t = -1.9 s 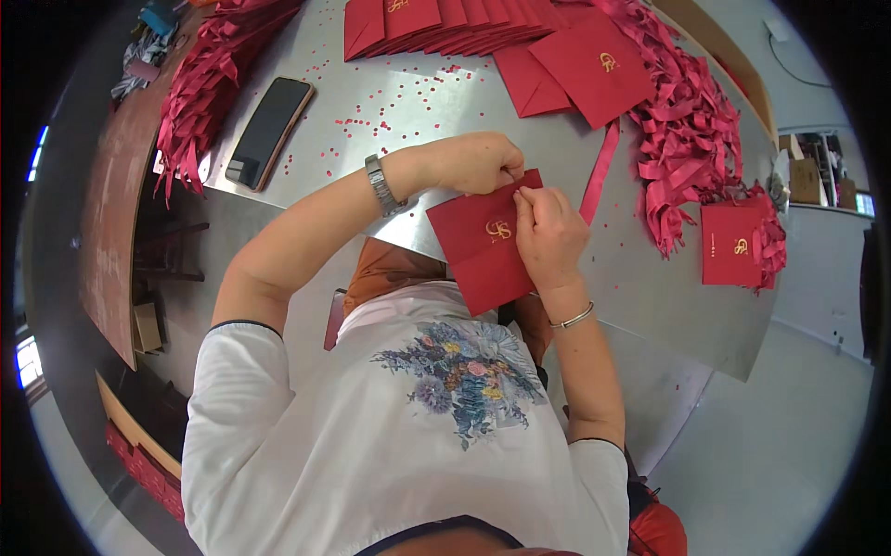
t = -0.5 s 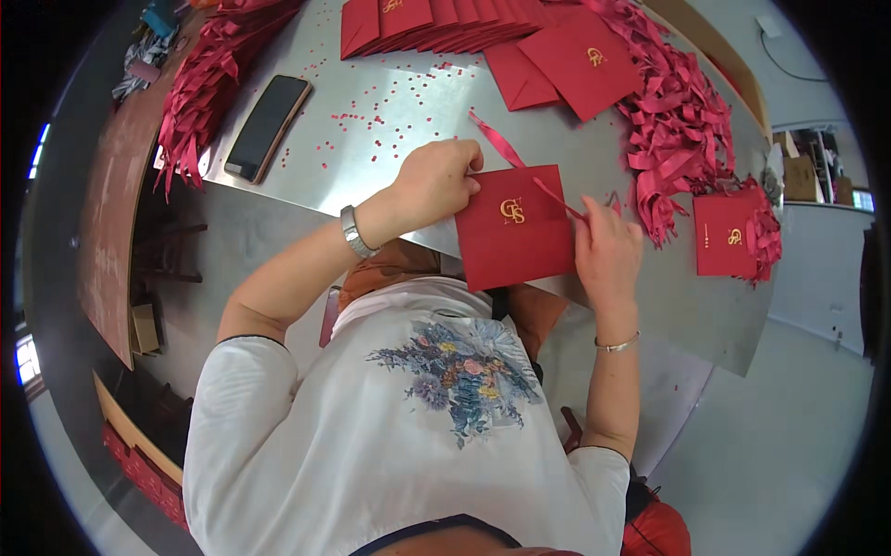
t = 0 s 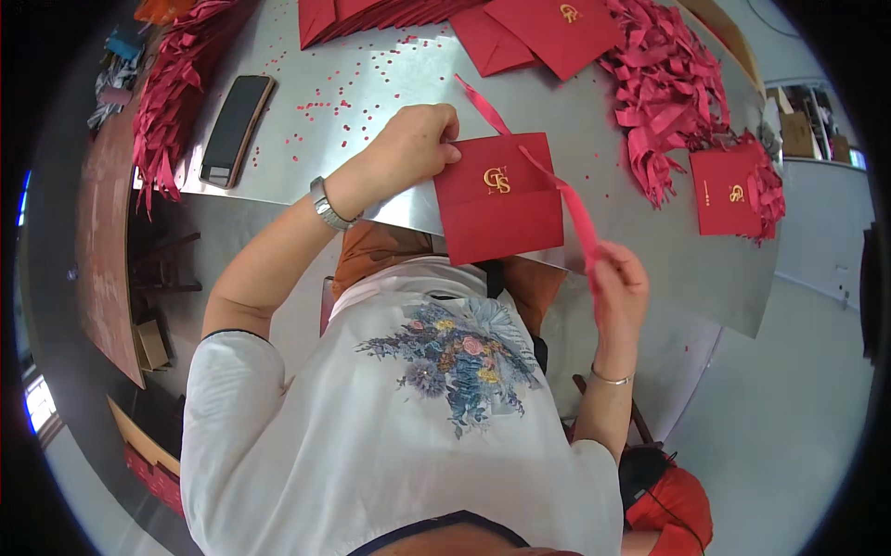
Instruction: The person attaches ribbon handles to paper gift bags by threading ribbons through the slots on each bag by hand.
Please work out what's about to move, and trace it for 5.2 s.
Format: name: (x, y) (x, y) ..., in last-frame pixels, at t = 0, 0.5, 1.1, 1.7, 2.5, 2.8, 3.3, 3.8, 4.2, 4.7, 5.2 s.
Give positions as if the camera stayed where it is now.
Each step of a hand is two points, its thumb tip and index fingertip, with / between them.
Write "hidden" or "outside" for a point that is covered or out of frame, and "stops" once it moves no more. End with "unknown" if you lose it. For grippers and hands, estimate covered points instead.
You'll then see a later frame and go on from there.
red paper gift bag with gold logo: (498, 199) (497, 202) (490, 213) (485, 217) (526, 185) (523, 180) (510, 164) (507, 149) (499, 165) (498, 161) (492, 162)
pink satin ribbon: (560, 185) (564, 174) (534, 170) (528, 171) (521, 149) (521, 140) (519, 140) (518, 119) (510, 185) (468, 130) (455, 132)
left hand: (453, 152)/(447, 137) (451, 161)/(446, 147) (466, 170)/(465, 154) (456, 178)/(458, 168) (457, 172)/(458, 162) (459, 164)/(459, 154) (462, 150)/(472, 152) (447, 144)/(449, 144) (431, 142)/(433, 140) (413, 72)/(425, 50) (424, 67)/(428, 64)
right hand: (596, 260)/(596, 237) (635, 234)/(636, 209) (494, 189)/(497, 185) (479, 182)/(484, 183) (474, 168)/(484, 180) (471, 161)/(481, 167) (467, 167)/(480, 175) (476, 185)/(487, 176) (489, 221)/(534, 176) (491, 219)/(528, 175) (491, 217)/(523, 172)

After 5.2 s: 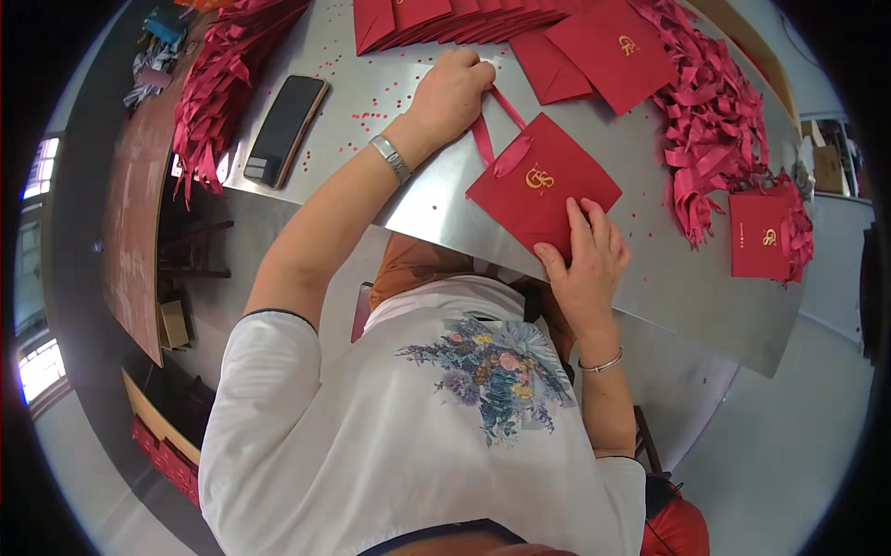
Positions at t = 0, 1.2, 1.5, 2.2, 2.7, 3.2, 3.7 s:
pink satin ribbon: (510, 156) (470, 102) stops
left hand: (482, 86)/(485, 83) (549, 160)/(557, 131) stops

